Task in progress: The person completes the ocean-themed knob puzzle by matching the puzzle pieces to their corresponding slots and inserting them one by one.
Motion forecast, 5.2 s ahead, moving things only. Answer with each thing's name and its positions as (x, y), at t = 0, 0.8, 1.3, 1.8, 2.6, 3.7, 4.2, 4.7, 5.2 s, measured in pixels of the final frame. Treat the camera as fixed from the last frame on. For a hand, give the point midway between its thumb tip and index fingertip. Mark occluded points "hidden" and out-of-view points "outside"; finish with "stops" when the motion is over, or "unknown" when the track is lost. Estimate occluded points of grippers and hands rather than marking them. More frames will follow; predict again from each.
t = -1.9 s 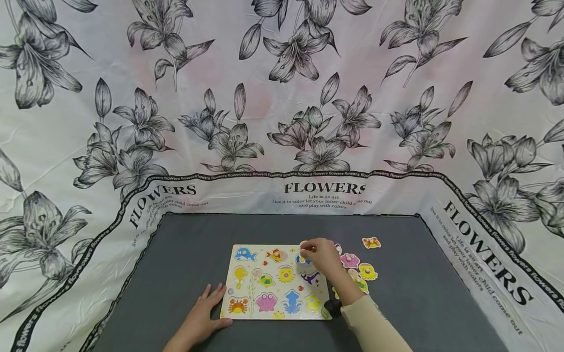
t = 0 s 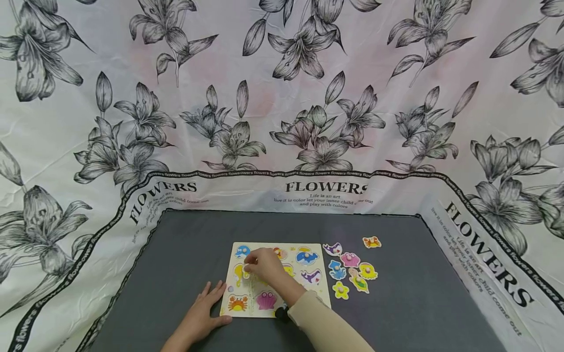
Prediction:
right hand: (249, 265) (241, 272) (241, 274) (241, 268) (265, 251) (318, 252) (338, 262) (357, 271) (360, 277)

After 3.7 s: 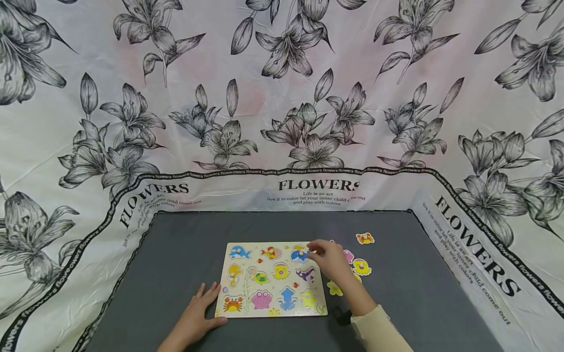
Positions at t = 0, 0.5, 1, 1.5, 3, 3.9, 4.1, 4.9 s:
green turtle puzzle piece: (355, 277) (355, 277) (355, 277) (349, 276) (325, 266) (291, 270) (282, 270) (259, 275)
right hand: (311, 250) (332, 259) (351, 267) (354, 273) (327, 265) (294, 265) (284, 265) (264, 274)

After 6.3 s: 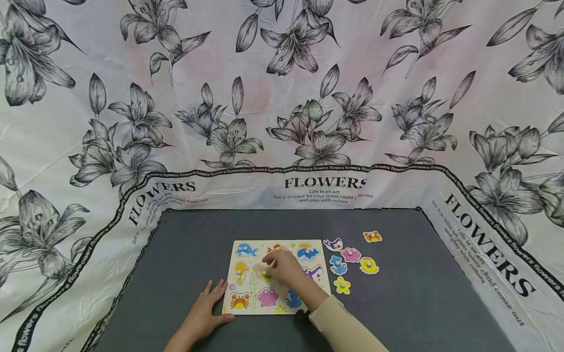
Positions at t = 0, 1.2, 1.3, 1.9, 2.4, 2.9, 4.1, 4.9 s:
round yellow sea creature puzzle piece: (368, 266) (368, 266) (368, 266) (367, 265) (367, 265) (364, 261) (315, 255) (289, 265)
right hand: (269, 265) (336, 244) (342, 245) (372, 258) (371, 262) (367, 257) (317, 251) (292, 261)

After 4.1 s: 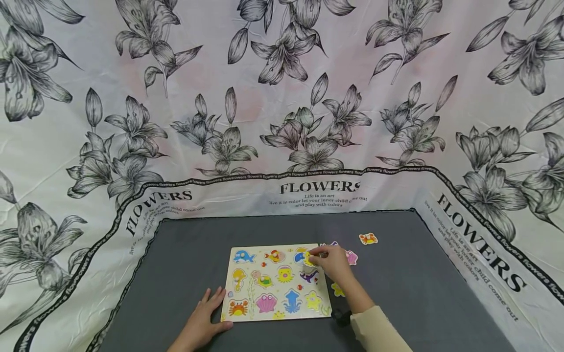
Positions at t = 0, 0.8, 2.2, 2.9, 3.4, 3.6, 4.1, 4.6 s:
round yellow sea creature puzzle piece: (311, 258) (287, 270) stops
right hand: (313, 255) (289, 266) (284, 272) (305, 251) (327, 240) (333, 242) stops

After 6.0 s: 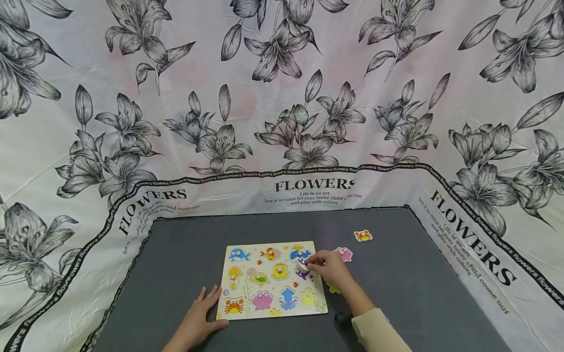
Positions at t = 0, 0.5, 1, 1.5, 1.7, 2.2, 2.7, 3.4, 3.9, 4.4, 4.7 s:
purple dolphin puzzle piece: (305, 263) (303, 272) stops
orange crab puzzle piece: (363, 236) (363, 236) (363, 236) (363, 236) (363, 236) (363, 236) (363, 236) (361, 235) (361, 238) (356, 238) (343, 237)
right hand: (312, 263) (310, 271) (307, 274) (308, 277) (308, 273) (330, 242) (357, 225) (365, 230) (366, 234) (359, 235) (347, 236)

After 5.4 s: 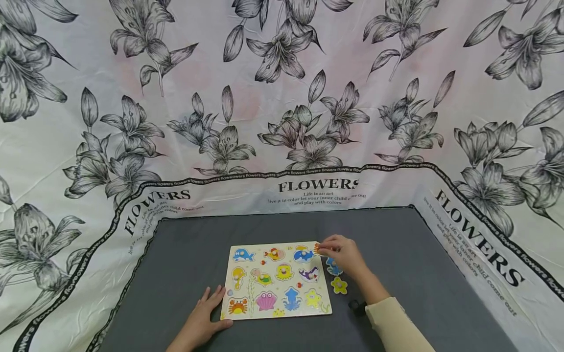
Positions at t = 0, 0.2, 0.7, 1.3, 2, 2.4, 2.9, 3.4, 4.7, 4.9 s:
orange crab puzzle piece: (320, 248) (313, 252) (296, 262) (269, 275) (242, 289) (233, 300) stops
right hand: (322, 249) (315, 252) (299, 262) (274, 275) (247, 288) (238, 298) (237, 301) stops

